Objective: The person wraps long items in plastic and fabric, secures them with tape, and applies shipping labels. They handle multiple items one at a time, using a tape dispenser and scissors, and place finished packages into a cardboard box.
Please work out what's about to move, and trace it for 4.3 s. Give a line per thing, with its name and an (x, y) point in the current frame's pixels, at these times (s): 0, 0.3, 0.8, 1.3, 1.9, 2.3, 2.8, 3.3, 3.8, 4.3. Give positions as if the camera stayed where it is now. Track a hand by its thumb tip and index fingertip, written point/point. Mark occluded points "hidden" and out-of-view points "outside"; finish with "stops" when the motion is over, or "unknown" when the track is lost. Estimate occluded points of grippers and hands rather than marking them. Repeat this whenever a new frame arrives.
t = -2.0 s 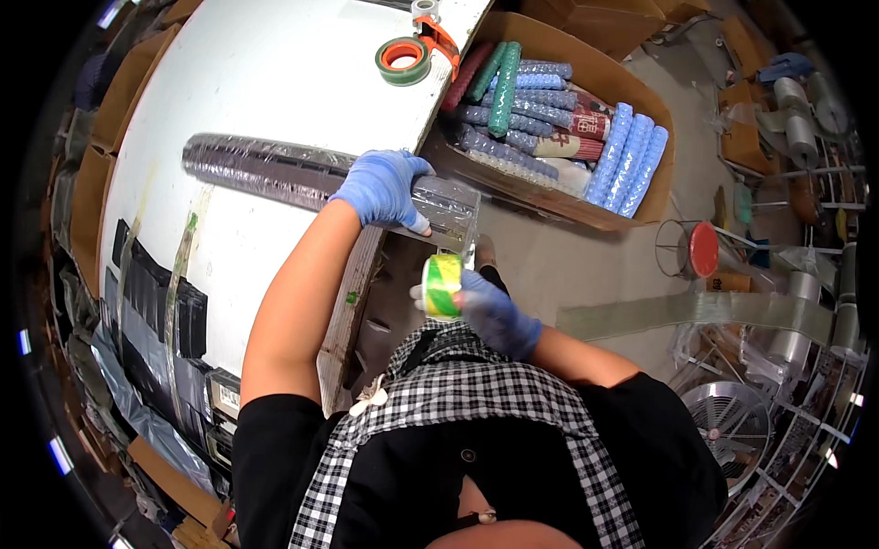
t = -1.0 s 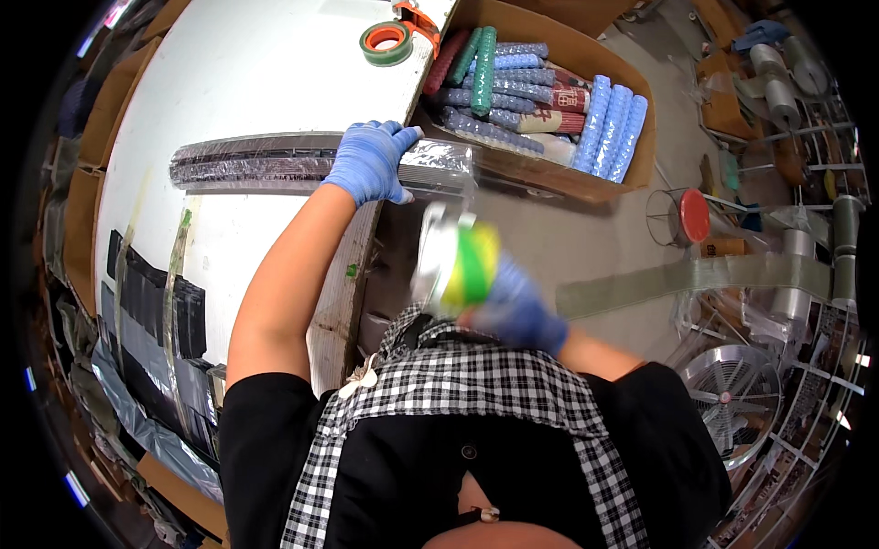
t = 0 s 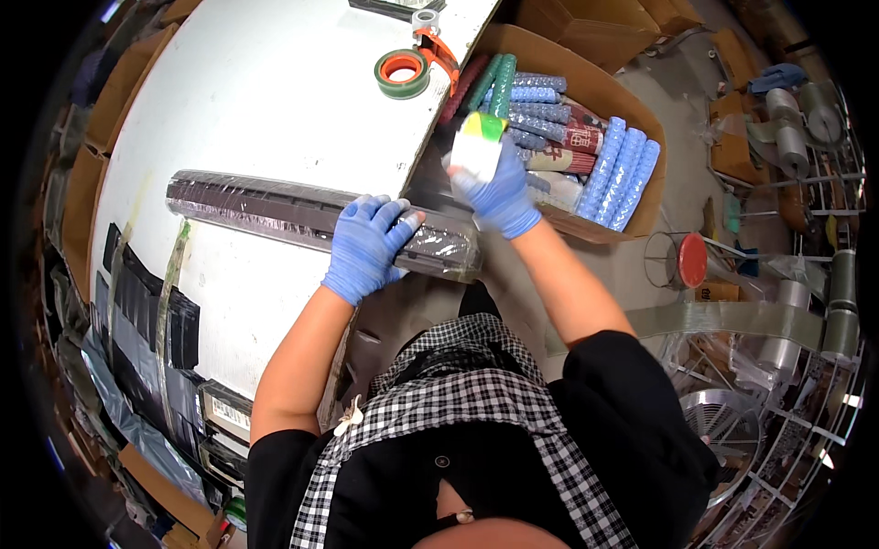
long dark roll wrapped in clear plastic: (319, 221) (313, 237) (315, 243) (306, 237) (109, 397) (254, 254) (282, 216) (281, 224) (287, 231) (287, 231)
white tape dispenser with yellow-green tape roll: (475, 148) (390, 145) (346, 135) (346, 135) (346, 135) (346, 135) (344, 137) (461, 155) (474, 200) (437, 192)
left hand: (401, 264)/(419, 215) (467, 286)/(471, 244) (477, 266)/(474, 247) (439, 292)/(460, 234) (156, 257)/(114, 215) (116, 197)/(130, 201) (429, 259)/(433, 214) (441, 266)/(402, 219) (435, 293)/(437, 296) (411, 292)/(411, 294)
right hand: (458, 163)/(481, 127) (397, 180)/(394, 156) (548, 265)/(554, 258) (430, 149)/(415, 128) (432, 179)/(442, 153) (466, 217)/(461, 200) (365, 152)/(351, 145) (487, 101)/(449, 105) (503, 140)/(476, 139) (441, 153)/(430, 158)

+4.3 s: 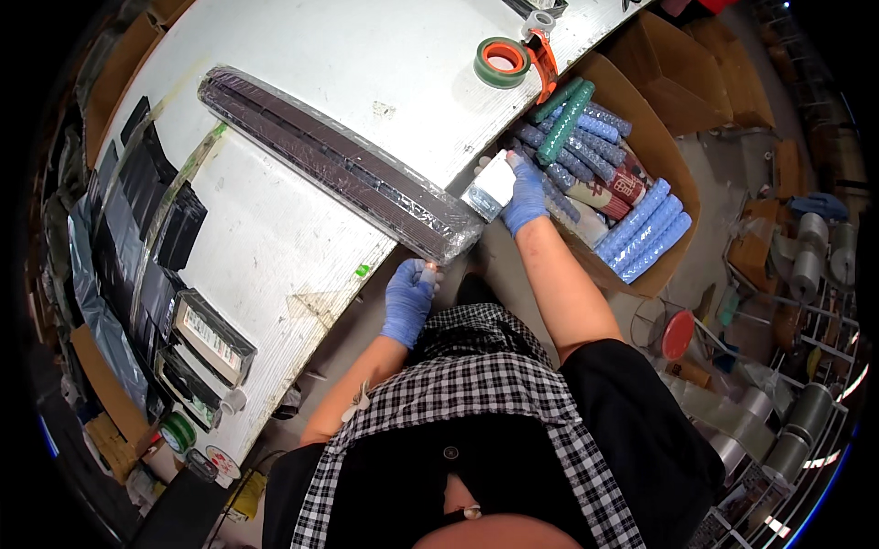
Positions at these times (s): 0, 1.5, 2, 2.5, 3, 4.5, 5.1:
long dark roll wrapped in clear plastic: (341, 165) (338, 143) (341, 147) (363, 148) (341, 124) (340, 153) (372, 105)
white tape dispenser with yellow-green tape roll: (492, 187) (555, 167) (433, 113) (411, 72) stops
left hand: (430, 269)/(428, 271) (422, 221)/(460, 170) (469, 241)/(484, 209) (479, 229)/(501, 197) (468, 216)/(459, 195) (438, 223)/(445, 196) (459, 140)/(471, 127)
right hand: (509, 152)/(497, 151) (534, 174)/(556, 137) (423, 140)/(429, 118) (497, 199)/(458, 199) (553, 169)/(552, 175) (540, 286)/(537, 290) (489, 341)/(487, 343)

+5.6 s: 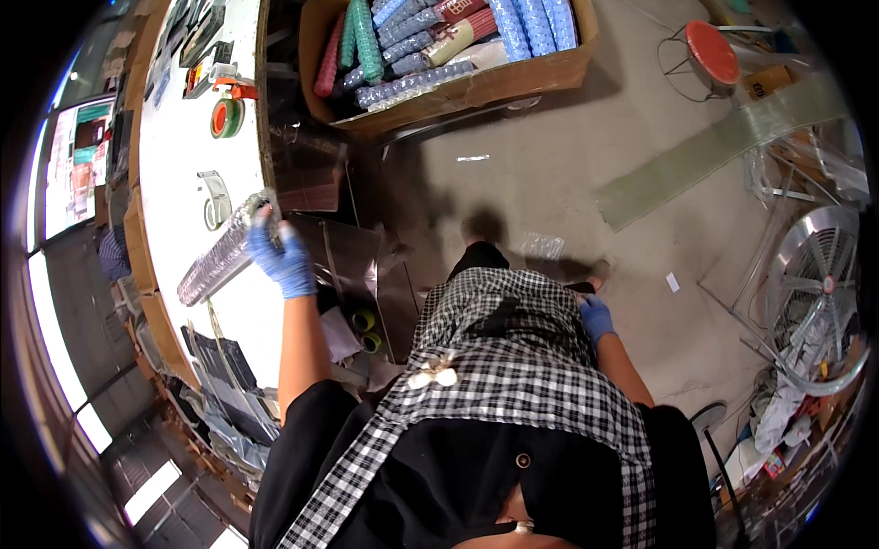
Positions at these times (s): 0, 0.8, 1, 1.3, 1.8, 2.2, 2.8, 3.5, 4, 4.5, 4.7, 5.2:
long dark roll wrapped in clear plastic: (227, 254) hidden hidden hidden (211, 300) stops
long grey-green plastic sleeve: (694, 162) (694, 162) (703, 176) (693, 163) (726, 139) (435, 540) (167, 384) (139, 307) (54, 270) (78, 174) (76, 171) (91, 277)
left hand: (292, 224)/(282, 205) (600, 227)/(584, 217) (603, 213)/(591, 196) (602, 209)/(599, 208) (567, 317)/(564, 309) (452, 364)/(460, 348) (197, 351)/(188, 348) (274, 226)/(286, 200) (268, 231)/(283, 219) (251, 231)/(258, 223) (239, 223)/(249, 216) (252, 221)/(259, 215)
right hand: (577, 300)/(580, 298) (606, 356)/(625, 358) (603, 362)/(627, 362) (605, 359)/(632, 355) (641, 283)/(666, 273) (579, 278)/(586, 257) (622, 242)/(621, 184) (233, 231)/(251, 237) (211, 17)/(222, 5) outside outside outside

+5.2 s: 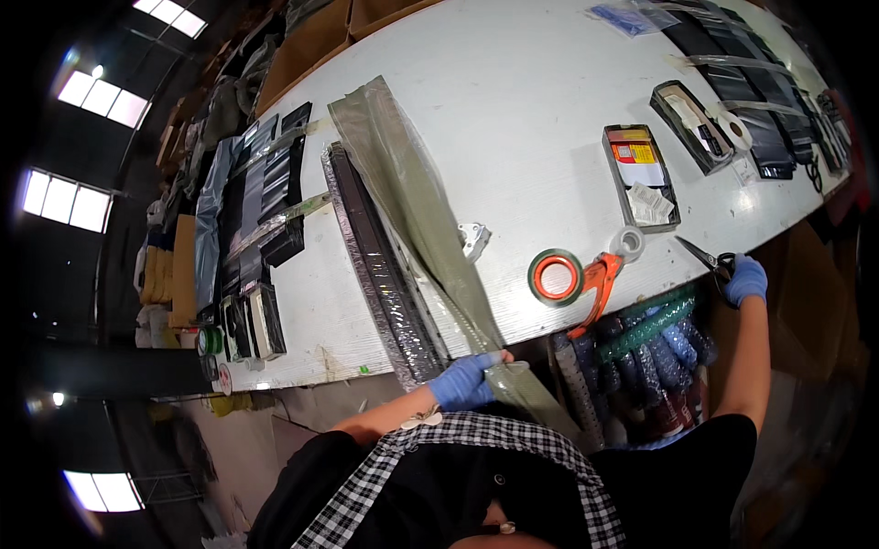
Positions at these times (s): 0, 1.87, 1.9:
long grey-green plastic sleeve: (433, 247) (484, 350) (485, 348)
black scissors: (714, 265) (487, 449) (486, 450)
left hand: (502, 353)/(508, 360) (489, 388)/(494, 375) (488, 389)/(494, 372)
right hand: (727, 278)/(737, 268) (481, 441)/(478, 423) (482, 440)/(478, 424)

